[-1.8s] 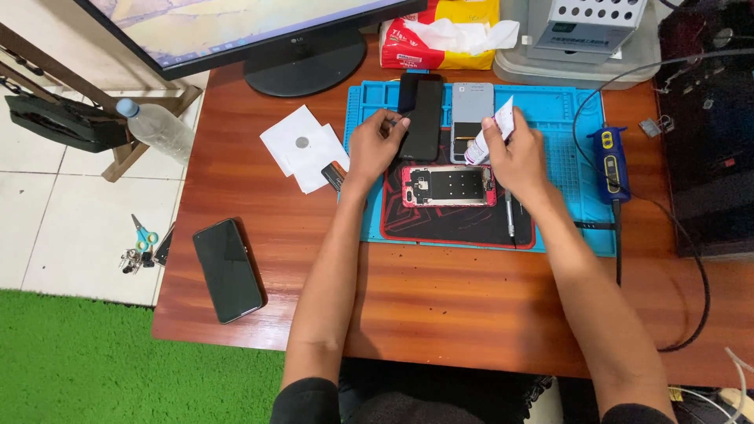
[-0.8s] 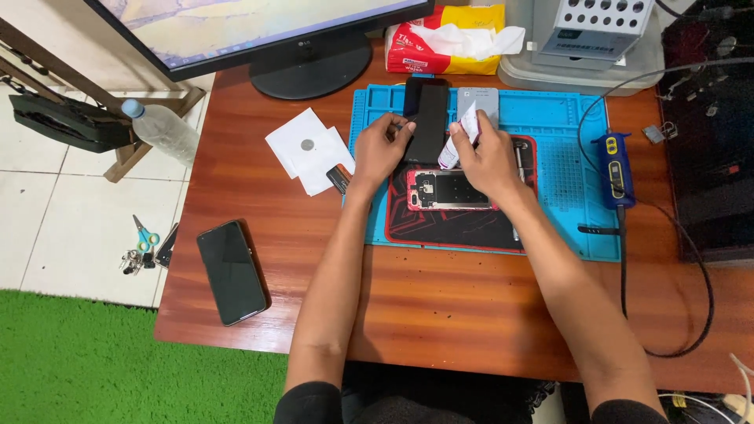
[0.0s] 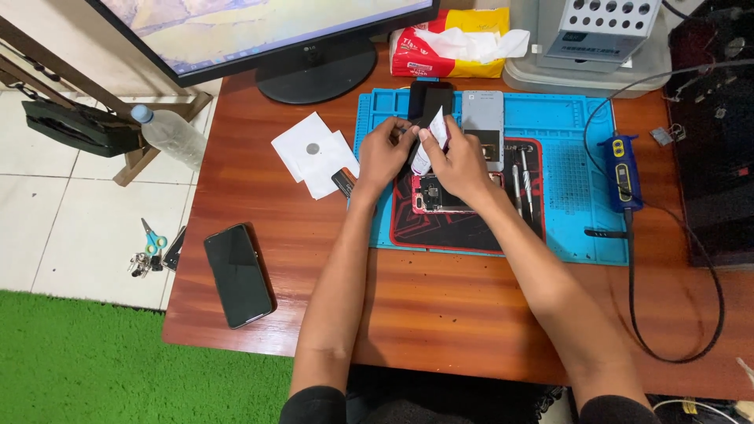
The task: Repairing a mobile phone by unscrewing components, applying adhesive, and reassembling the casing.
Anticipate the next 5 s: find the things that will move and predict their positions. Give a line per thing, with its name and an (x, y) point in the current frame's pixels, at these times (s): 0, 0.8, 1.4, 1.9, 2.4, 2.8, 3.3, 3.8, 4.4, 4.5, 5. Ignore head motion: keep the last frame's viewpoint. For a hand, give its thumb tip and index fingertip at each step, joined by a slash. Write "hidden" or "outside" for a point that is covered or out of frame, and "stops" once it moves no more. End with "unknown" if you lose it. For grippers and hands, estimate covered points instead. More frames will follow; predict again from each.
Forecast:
white and purple glue tube: (430, 141) (509, 89) (536, 75) (532, 81) stops
small black glue cap: hidden (448, 106) (465, 106) (461, 106) (464, 105) (462, 107) stops
left hand: (418, 130)/(411, 129) (462, 109)/(454, 104) (472, 110)/(463, 103) stops
right hand: (420, 134)/(431, 140) (530, 64)/(498, 79) (554, 52)/(508, 68) (538, 63)/(508, 67) (539, 62)/(507, 65) (539, 62)/(509, 65) (536, 64)/(507, 68) (533, 65)/(506, 70) (532, 66)/(504, 72) (531, 66)/(503, 71) (536, 65)/(508, 67)

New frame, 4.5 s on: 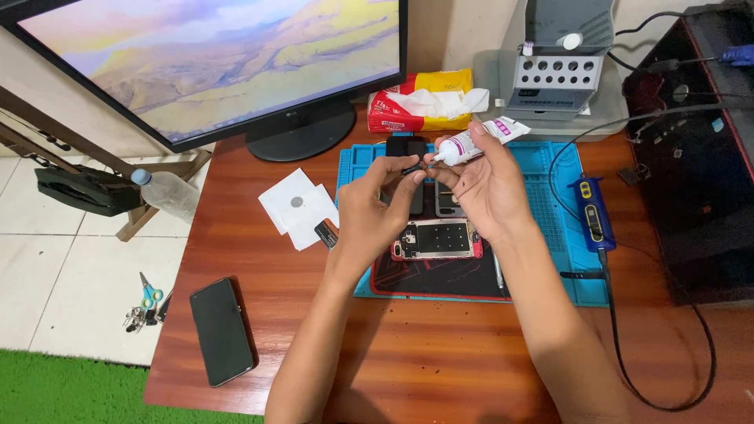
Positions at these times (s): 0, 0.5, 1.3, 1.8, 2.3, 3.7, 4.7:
white and purple glue tube: (481, 140) (482, 139) (476, 138) (478, 137) (458, 146) (363, 158) (379, 162)
red phone back cover with grey inside: (448, 194) (448, 194) (448, 194) (448, 194) (448, 194) (456, 178) (458, 151)
left hand: (419, 172)/(419, 162) (419, 171)/(417, 160) (421, 174)/(421, 165) (409, 160)/(402, 149) (418, 182)/(410, 166) (337, 171)/(335, 175) (383, 183)/(374, 174)
right hand: (478, 127)/(457, 130) (482, 126)/(461, 127) (461, 143)/(461, 122) (464, 137)/(464, 121) (439, 142)/(450, 133) (465, 176)/(478, 156) (475, 145)/(482, 144)

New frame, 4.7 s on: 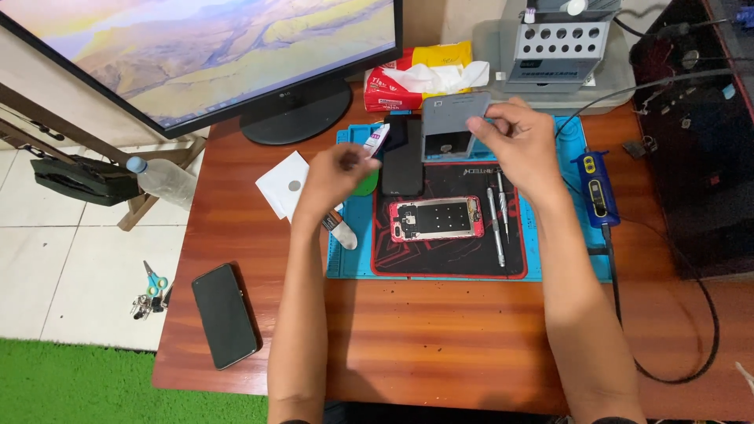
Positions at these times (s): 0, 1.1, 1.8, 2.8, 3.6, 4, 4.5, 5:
red phone back cover with grey inside: (456, 127) (422, 138) (432, 144) (434, 160) stops
left hand: (379, 164)/(370, 154) (409, 168)/(407, 154) (417, 172)/(414, 163) (428, 188)/(419, 176) (430, 199)/(420, 177) (433, 200)/(421, 177) (433, 198)/(421, 178) (432, 192)/(419, 176)
right hand: (474, 120)/(481, 120) (415, 200)/(404, 189) (415, 199)/(412, 198) (417, 225)/(420, 224) (425, 233)/(419, 237) (424, 232)/(421, 239) (423, 233)/(421, 237) (434, 237)/(423, 239)

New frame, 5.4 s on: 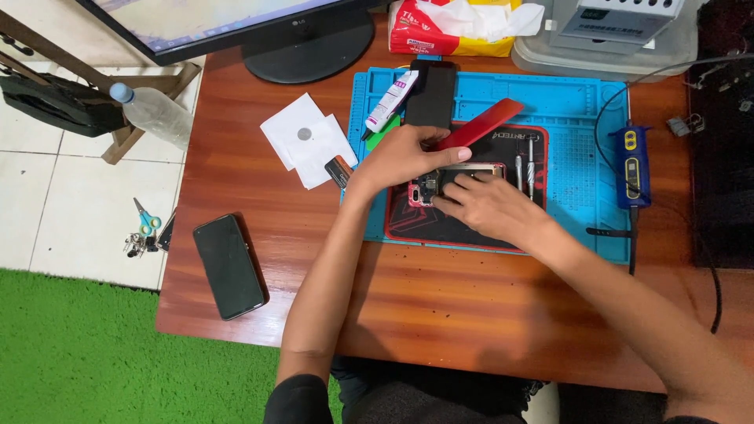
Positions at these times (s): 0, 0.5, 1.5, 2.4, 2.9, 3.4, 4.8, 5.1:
red phone back cover with grey inside: (476, 127) (477, 128) (466, 158) (451, 181) (480, 149) (469, 137) (459, 140) (465, 157)
red phone body: (456, 185) (456, 185) (456, 185) (453, 196) (469, 163) (461, 143) (458, 144) (465, 157)
left hand: (472, 159)/(453, 138) (474, 161)/(453, 138) (459, 191)/(454, 130) (436, 144)/(437, 123) (411, 80)/(417, 71) (465, 149)/(441, 80) (454, 117)/(454, 99) (467, 134)/(467, 105)
right hand: (451, 207)/(446, 204) (449, 212)/(444, 209) (463, 196)/(453, 135) (465, 219)/(454, 157) (473, 203)/(479, 130) (453, 179)/(474, 117) (443, 184)/(468, 118) (485, 120)/(489, 109)

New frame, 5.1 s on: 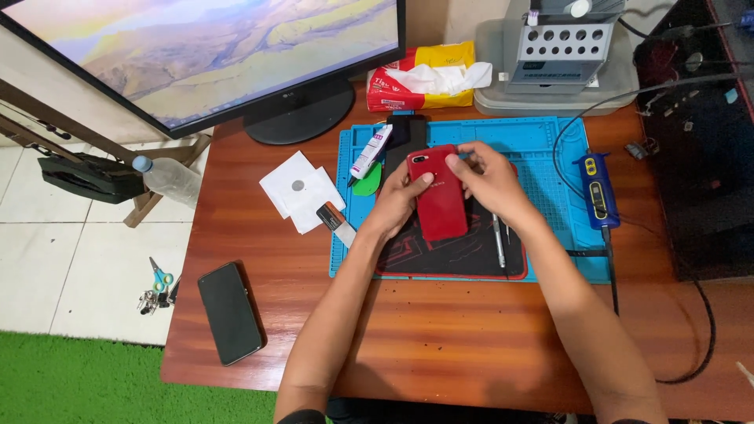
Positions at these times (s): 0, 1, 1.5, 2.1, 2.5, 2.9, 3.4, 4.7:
red phone back cover with grey inside: (437, 193) (450, 185) (447, 156) (461, 138) hidden hidden hidden hidden
red phone body: (437, 193) (450, 185) (448, 156) (462, 141) (445, 161) (438, 168) (422, 182) (457, 156)
left hand: (435, 173)/(434, 149) (442, 178)/(447, 167) (435, 168)/(438, 151) (462, 185)/(460, 170) (423, 152)/(418, 135) (416, 149)/(419, 143) (414, 149)/(411, 147) (429, 182)/(394, 144)
right hand: (449, 160)/(454, 150) (466, 141)/(462, 142) (458, 160)/(457, 159) (439, 158)/(469, 127) (444, 156)/(438, 147) (439, 163)/(430, 152) (418, 186)/(412, 166) (456, 152)/(468, 150)

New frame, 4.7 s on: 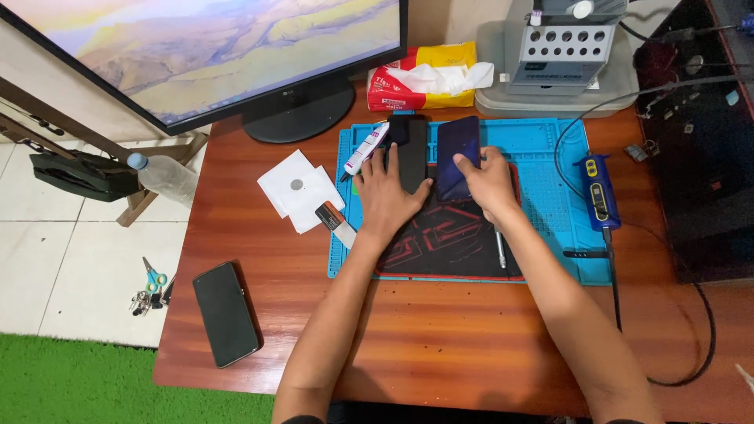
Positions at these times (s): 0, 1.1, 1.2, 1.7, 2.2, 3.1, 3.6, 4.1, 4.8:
black smartphone: (408, 154) (402, 150) (407, 164) hidden (438, 236) (456, 239) (460, 233) (460, 230) (454, 231)
left hand: (429, 184)/(394, 145) (393, 174)/(395, 135) (372, 170)/(405, 155) (370, 147)/(432, 158) (424, 213)/(418, 166) (440, 213)/(419, 171) stops
right hand: (456, 154)/(468, 153) (449, 159)/(477, 152) (447, 159)/(473, 155) (444, 162)/(468, 162) (441, 205)/(438, 193) (438, 225)/(436, 222) stops

